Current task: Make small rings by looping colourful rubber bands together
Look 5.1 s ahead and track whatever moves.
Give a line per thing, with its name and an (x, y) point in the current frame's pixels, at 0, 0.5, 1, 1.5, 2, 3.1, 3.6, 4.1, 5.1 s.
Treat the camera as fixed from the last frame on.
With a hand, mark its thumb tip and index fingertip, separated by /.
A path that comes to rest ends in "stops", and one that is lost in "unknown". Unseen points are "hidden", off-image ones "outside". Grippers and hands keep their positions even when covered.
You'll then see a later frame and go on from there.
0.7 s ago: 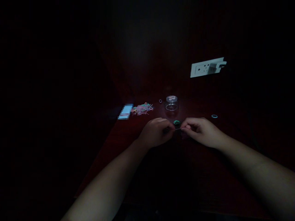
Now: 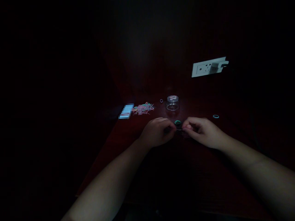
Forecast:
pink rubber band: (180, 130) (179, 129) (183, 129) (187, 133) (187, 133) hidden hidden hidden hidden
purple rubber band: hidden hidden hidden hidden hidden hidden hidden (145, 117) (176, 126)
left hand: (174, 131)/(175, 130) (175, 132)/(176, 130) (173, 131)/(175, 131) (172, 129)/(172, 129) (172, 129)/(172, 129) (141, 116)/(143, 117) (147, 118)/(150, 112) (144, 117)/(144, 119) (171, 125)/(171, 126)
right hand: (183, 130)/(184, 132) (183, 131)/(185, 133) (187, 130)/(190, 132) (190, 133)/(191, 135) (190, 132)/(191, 134) (192, 124)/(187, 126) (191, 122)/(186, 125) (190, 121)/(186, 125) (182, 131)/(179, 126)

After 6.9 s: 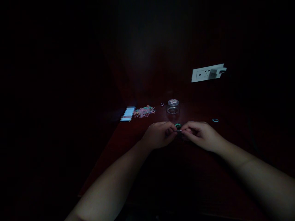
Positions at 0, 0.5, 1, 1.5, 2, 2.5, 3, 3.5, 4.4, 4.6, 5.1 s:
purple rubber band: (179, 131) (179, 131) (179, 130) (179, 130) (179, 130) (179, 130) (180, 130) (180, 130) (189, 125) (200, 124) (210, 133)
right hand: (182, 132)/(181, 134) (182, 132)/(182, 134) (183, 132)/(182, 134) (183, 132)/(183, 134) (183, 131)/(183, 133) (184, 131)/(184, 133) (183, 131)/(184, 133) (183, 131)/(185, 133) (193, 125)/(195, 128) (204, 124)/(206, 126) (211, 133)/(213, 134)

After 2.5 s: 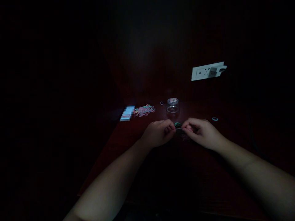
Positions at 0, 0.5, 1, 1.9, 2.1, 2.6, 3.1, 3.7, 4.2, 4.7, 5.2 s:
purple rubber band: (179, 128) (179, 129) (179, 129) (188, 124) (199, 123) (209, 131) hidden hidden hidden hidden hidden
left hand: (174, 132)/(173, 131) (174, 132)/(173, 131) (174, 132)/(173, 132) (172, 132)/(172, 132) (171, 131)/(171, 132) (171, 131)/(170, 132) (154, 118)/(153, 119) (141, 120)/(142, 118) (147, 118)/(149, 115) (146, 119)/(146, 115) (144, 119)/(143, 119)
right hand: (183, 129)/(184, 132) (183, 130)/(184, 131) (183, 130)/(184, 132) (193, 124)/(195, 126) (203, 123)/(206, 124) (210, 131)/(212, 133) (214, 118)/(217, 120) (186, 149)/(196, 149) (185, 151)/(195, 153) (185, 149)/(196, 151) (187, 149)/(198, 151)

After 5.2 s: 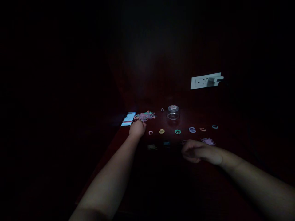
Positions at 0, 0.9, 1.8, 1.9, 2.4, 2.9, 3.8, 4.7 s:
pink rubber band: (144, 122) (178, 134) (179, 136) stops
left hand: (144, 125)/(144, 125) (174, 135)/(174, 134) (175, 137)/(176, 135) (175, 137)/(176, 135) (176, 138)/(177, 135) (176, 139)/(176, 138) (176, 140)/(176, 138) (176, 139)/(174, 139)
right hand: (187, 157)/(198, 160) (179, 139)/(181, 137) (180, 139)/(182, 139) stops

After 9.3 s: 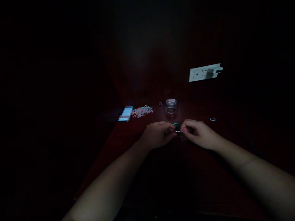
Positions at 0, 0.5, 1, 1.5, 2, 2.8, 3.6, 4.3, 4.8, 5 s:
pink rubber band: (178, 131) (178, 132) (184, 133) stops
left hand: (174, 134)/(174, 130) (173, 134)/(172, 134) (171, 132)/(170, 133) (171, 133)/(170, 133) (171, 133)/(171, 134) (171, 134)/(171, 134) (171, 134)/(171, 134) (160, 124)/(161, 125) (141, 120)/(143, 117) (141, 120)/(142, 115)
right hand: (182, 132)/(184, 134) (183, 132)/(185, 134) (188, 131)/(190, 134) (186, 133)/(189, 135) (187, 134)/(189, 136) (187, 134)/(189, 138) (187, 134)/(188, 137) (187, 134)/(187, 137) (187, 134)/(187, 137) (189, 132)/(188, 134)

